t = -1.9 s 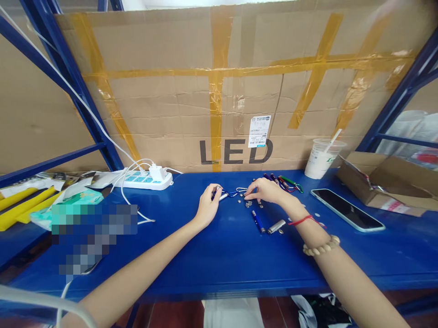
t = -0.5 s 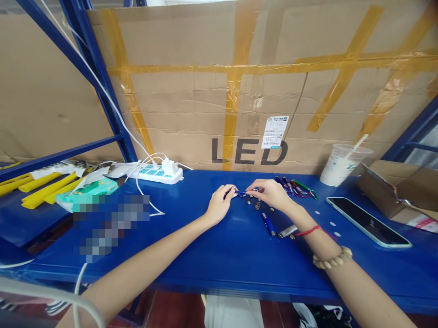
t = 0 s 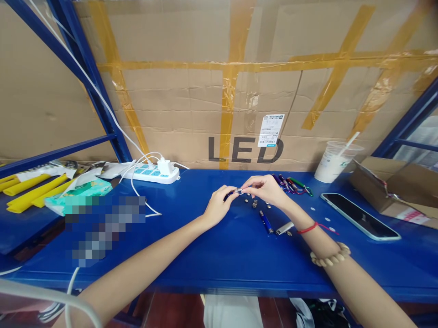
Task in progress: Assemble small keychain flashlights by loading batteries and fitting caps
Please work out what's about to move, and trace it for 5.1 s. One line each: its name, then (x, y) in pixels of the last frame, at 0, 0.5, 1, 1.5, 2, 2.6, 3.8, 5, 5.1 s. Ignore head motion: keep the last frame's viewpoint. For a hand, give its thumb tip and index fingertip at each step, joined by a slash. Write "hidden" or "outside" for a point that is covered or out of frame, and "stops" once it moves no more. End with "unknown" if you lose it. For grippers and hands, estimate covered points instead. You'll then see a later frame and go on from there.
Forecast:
blue flashlight body: (229, 195) (239, 198) (236, 199) (225, 192) (219, 190) (218, 189) (219, 189) (223, 191) (224, 192)
left hand: (238, 193)/(242, 193) (241, 200)/(248, 198) (239, 200)/(245, 199) (234, 189)/(235, 190) (229, 184)/(230, 188) (228, 184)/(229, 186) (228, 183)/(229, 186) (233, 186)/(234, 188) (234, 187)/(237, 189)
right hand: (241, 190)/(242, 191) (244, 197)/(247, 196) (240, 197)/(244, 199) (246, 185)/(249, 188) (254, 196)/(255, 197) (251, 199)/(252, 198) (252, 197)/(251, 195) (254, 197)/(253, 196) (253, 193)/(253, 193)

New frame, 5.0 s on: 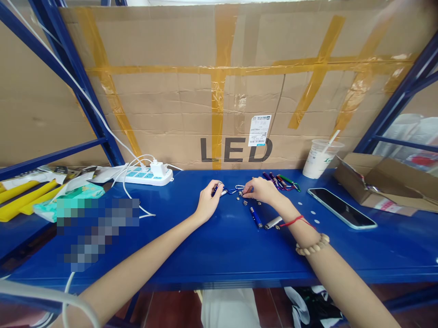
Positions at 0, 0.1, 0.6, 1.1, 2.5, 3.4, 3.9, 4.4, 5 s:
blue flashlight body: (214, 190) (215, 191) (220, 193) (220, 196) (219, 193) (218, 194) (219, 194) (221, 191) (236, 173)
silver button battery: (243, 195) (243, 192) (230, 188) (227, 190) hidden hidden hidden hidden hidden
left hand: (223, 184)/(225, 187) (224, 185)/(227, 188) (228, 191)/(232, 192) (227, 193)/(231, 196) (228, 191)/(228, 192) (232, 193)/(226, 192) (232, 194)/(228, 191) (229, 190)/(225, 186) (277, 229)/(270, 224)
right hand: (245, 195)/(244, 194) (244, 191)/(244, 191) (229, 188)/(229, 187) (227, 191)/(228, 191) (235, 181)/(238, 187) (241, 190)/(244, 191) (229, 203)/(228, 199) (226, 197)/(222, 193) (233, 179)/(230, 173)

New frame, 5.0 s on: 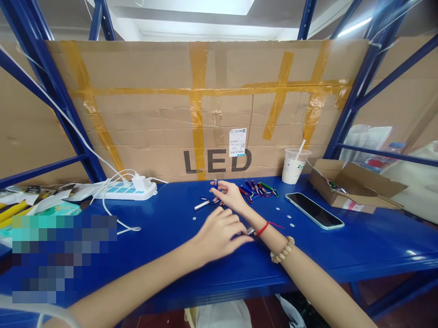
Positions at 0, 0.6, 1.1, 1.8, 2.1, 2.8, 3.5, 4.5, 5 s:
blue flashlight body: (216, 183) (230, 175) (228, 180) (218, 186) (217, 187) (203, 202) (186, 203) (195, 210) (196, 209)
silver button battery: hidden hidden hidden hidden hidden hidden hidden (220, 204) (202, 202)
left hand: (249, 236)/(245, 232) (258, 231)/(259, 238) (257, 225)/(259, 229) (264, 221)/(259, 217) (260, 228)/(259, 217) (205, 203)/(206, 200) (193, 196)/(196, 207) (201, 206)/(205, 210) (202, 206)/(206, 208)
right hand: (212, 189)/(210, 184) (224, 178)/(223, 174) (223, 182)/(223, 178) (215, 191)/(213, 183) (213, 191)/(212, 183) (202, 201)/(201, 196) (231, 192)/(228, 193) (222, 202)/(222, 204) (203, 199)/(203, 201)

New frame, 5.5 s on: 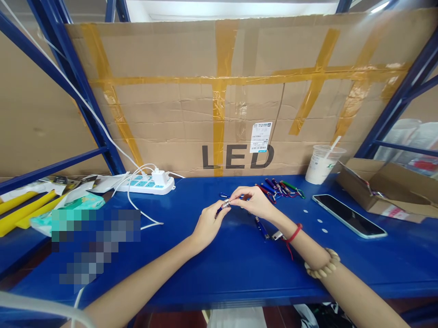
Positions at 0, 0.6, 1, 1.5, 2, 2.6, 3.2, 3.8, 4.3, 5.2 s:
silver button battery: (229, 202) (228, 210) (227, 214) (229, 205) hidden hidden hidden hidden hidden hidden
silver button battery: hidden hidden hidden hidden hidden (248, 204) (243, 207) (232, 202) (229, 206) (227, 203)
left hand: (228, 207)/(233, 207) (228, 213)/(231, 214) (229, 215)/(229, 219) (232, 209)/(230, 215) (225, 201)/(226, 210) (220, 198)/(225, 207) (224, 200)/(227, 209) (230, 207)/(235, 208) (228, 211)/(234, 206) (227, 207)/(232, 203)
right hand: (229, 201)/(229, 203) (228, 207)/(229, 209) (226, 213)/(228, 214) (231, 204)/(232, 204) (250, 195)/(252, 198) (250, 203)/(253, 202) (244, 206)/(247, 207) (234, 201)/(234, 202) (230, 206)/(232, 208) (228, 202)/(227, 205)

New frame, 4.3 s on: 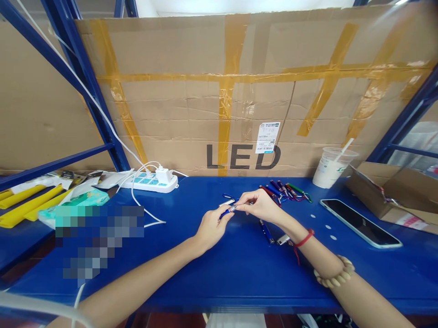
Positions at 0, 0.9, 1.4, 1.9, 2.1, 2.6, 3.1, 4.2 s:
left hand: (232, 212)/(238, 207) (231, 208)/(236, 205) (232, 208)/(237, 203) (231, 208)/(236, 197) (229, 206)/(235, 199) (231, 207)/(235, 203) (233, 213)/(235, 212) (231, 209)/(234, 204)

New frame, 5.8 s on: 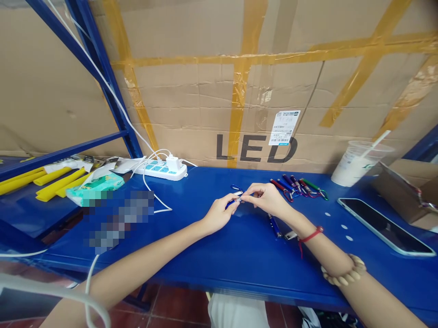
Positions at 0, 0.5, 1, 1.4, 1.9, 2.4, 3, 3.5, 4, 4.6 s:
left hand: (239, 201)/(242, 203) (237, 196)/(239, 194) (239, 196)/(240, 199) stops
right hand: (241, 196)/(243, 199) (255, 191)/(259, 194) (257, 200)/(260, 199) (256, 196)/(260, 194) (260, 192)/(262, 193) (263, 190)/(263, 192) (260, 192)/(263, 194) (261, 191)/(263, 194) (267, 192)/(261, 192) (268, 193)/(262, 193)

